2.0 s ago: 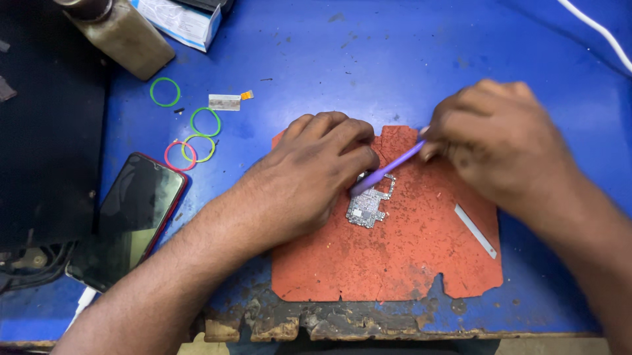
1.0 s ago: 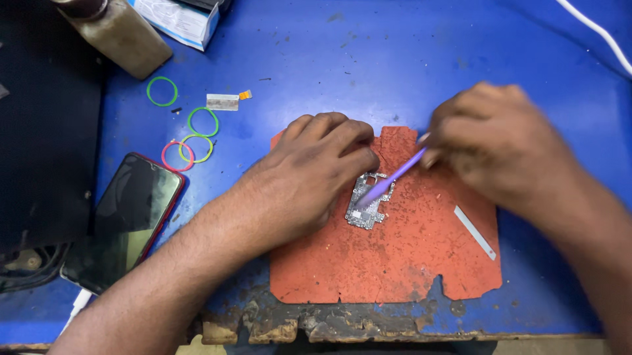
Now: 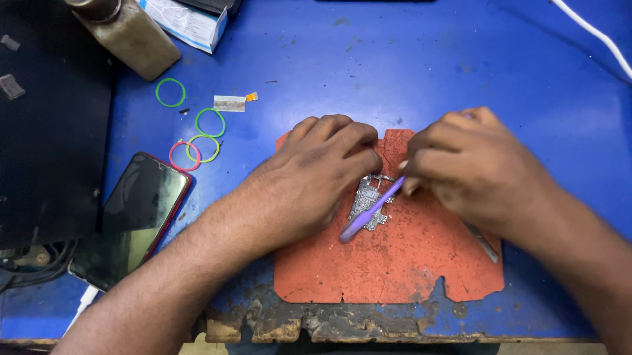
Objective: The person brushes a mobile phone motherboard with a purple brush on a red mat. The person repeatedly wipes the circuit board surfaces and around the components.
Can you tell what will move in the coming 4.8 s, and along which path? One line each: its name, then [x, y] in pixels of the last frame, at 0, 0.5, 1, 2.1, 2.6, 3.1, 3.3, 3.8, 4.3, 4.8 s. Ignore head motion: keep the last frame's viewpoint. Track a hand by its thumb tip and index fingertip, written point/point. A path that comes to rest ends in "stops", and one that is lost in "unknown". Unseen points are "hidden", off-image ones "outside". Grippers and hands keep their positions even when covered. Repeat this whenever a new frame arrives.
purple toothbrush: [381, 202] [456, 112] [468, 90] [449, 126] [409, 165] [407, 162] [402, 164] [407, 157] stops
phone motherboard: [371, 202] [373, 198] [383, 165] [370, 196] [376, 193] stops
left hand: [349, 184]/[374, 162] [362, 233]/[375, 165] [377, 167]/[373, 159] [350, 155]/[348, 147] [366, 230]/[362, 161] stops
right hand: [421, 174]/[421, 176] [469, 101]/[486, 83] [495, 90]/[509, 78] [464, 118]/[475, 105] [438, 143]/[442, 139] [438, 135]/[440, 140] [441, 137]/[445, 140] [445, 129]/[448, 138] [453, 128]/[453, 134] [453, 128]/[452, 137]

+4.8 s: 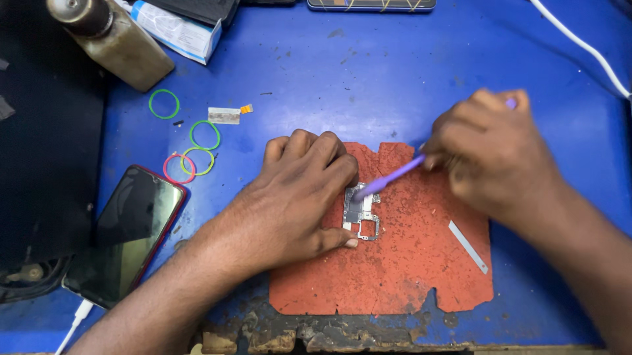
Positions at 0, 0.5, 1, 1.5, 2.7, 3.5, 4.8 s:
purple toothbrush: [397, 174] [407, 164] [410, 166] [406, 177] [400, 176] [405, 174] [383, 198]
left hand: [349, 249]/[349, 181] [351, 251]/[350, 178] [350, 252]/[351, 179] [349, 248]/[350, 180] [346, 246]/[349, 180] [349, 248]/[349, 180] [331, 209]/[347, 183]
right hand: [441, 145]/[440, 155] [438, 148]/[442, 154] [443, 149]/[443, 157] [441, 155]/[442, 163] [441, 147]/[438, 156] [432, 158]/[436, 165] [419, 169]/[420, 174]

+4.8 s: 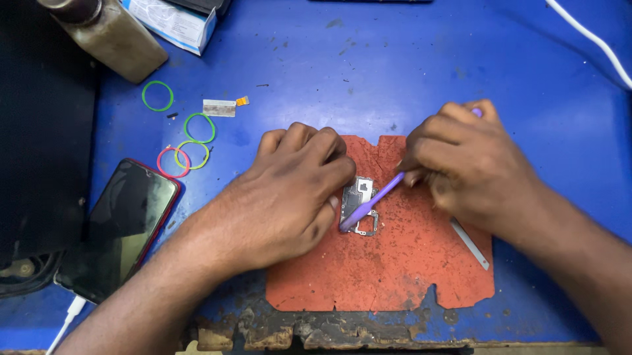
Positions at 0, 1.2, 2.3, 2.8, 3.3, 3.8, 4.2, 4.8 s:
purple toothbrush: [381, 193] [383, 179] [377, 194] [395, 154] [381, 172] [371, 193] [368, 202] [380, 125]
left hand: [328, 205]/[345, 178] [319, 203]/[344, 180] [322, 203]/[345, 175] [326, 204]/[346, 177] [324, 203]/[345, 175] [329, 203]/[346, 177] [322, 200]/[347, 173] [356, 161]/[356, 119]
right hand: [418, 164]/[419, 168] [420, 159]/[415, 163] [421, 155]/[420, 163] [422, 141]/[423, 144] [419, 152]/[420, 157] [415, 157]/[414, 165] [408, 174]/[405, 177] [422, 130]/[415, 124]

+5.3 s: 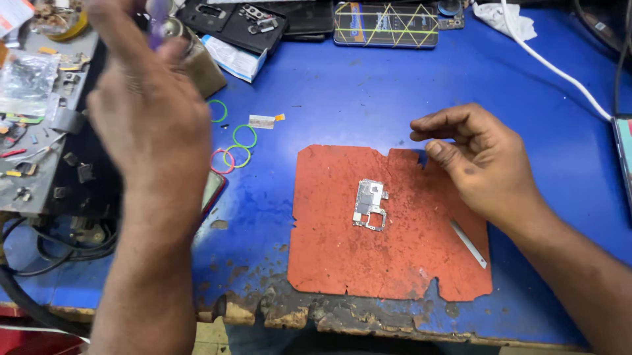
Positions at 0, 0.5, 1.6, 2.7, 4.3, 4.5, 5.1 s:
purple toothbrush: [158, 20] [155, 36] [161, 24] [156, 25] [159, 24] [164, 27] [371, 194]
left hand: [184, 44]/outside [140, 78]/[139, 39] [142, 56]/[138, 39] [141, 52]/[132, 40] [132, 60]/[129, 35] [165, 64]/[172, 24] [401, 213]/[402, 208]
right hand: [428, 148]/[425, 129] [437, 161]/[420, 149] [422, 179]/[398, 169] [478, 135]/[462, 130] unknown

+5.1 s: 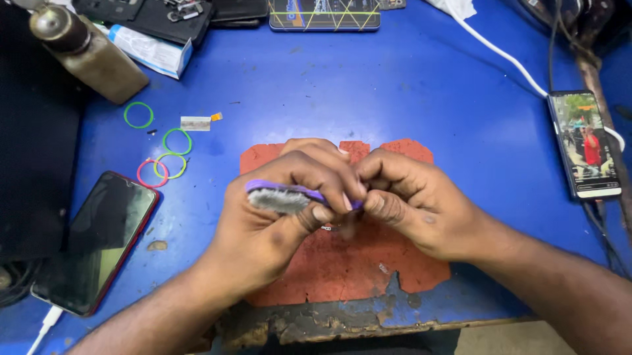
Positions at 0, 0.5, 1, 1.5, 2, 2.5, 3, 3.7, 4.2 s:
purple toothbrush: [308, 193] [367, 164] [363, 171] [349, 173] [347, 182] [358, 167] [348, 179] [343, 177] [357, 165]
left hand: [335, 216]/[339, 207] [255, 110]/[265, 88] [276, 123]/[286, 114] [281, 126]/[292, 118] [284, 133]/[297, 120] [286, 137]/[296, 124] stops
right hand: [370, 201]/[351, 193] [402, 138]/[403, 131] [393, 152]/[389, 151] [390, 150]/[387, 149] [389, 150]/[384, 153] [385, 150]/[384, 149] [389, 153]/[383, 154] [387, 150]/[385, 149] [388, 147]/[385, 148]

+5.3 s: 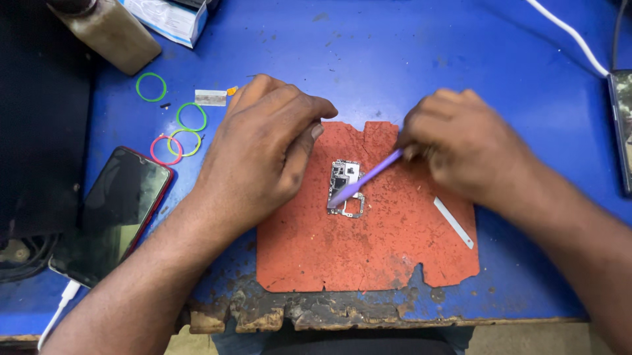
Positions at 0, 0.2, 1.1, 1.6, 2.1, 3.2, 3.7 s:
purple toothbrush: [371, 175] [374, 171] [360, 167] [374, 156] [362, 179] [361, 168] [364, 162]

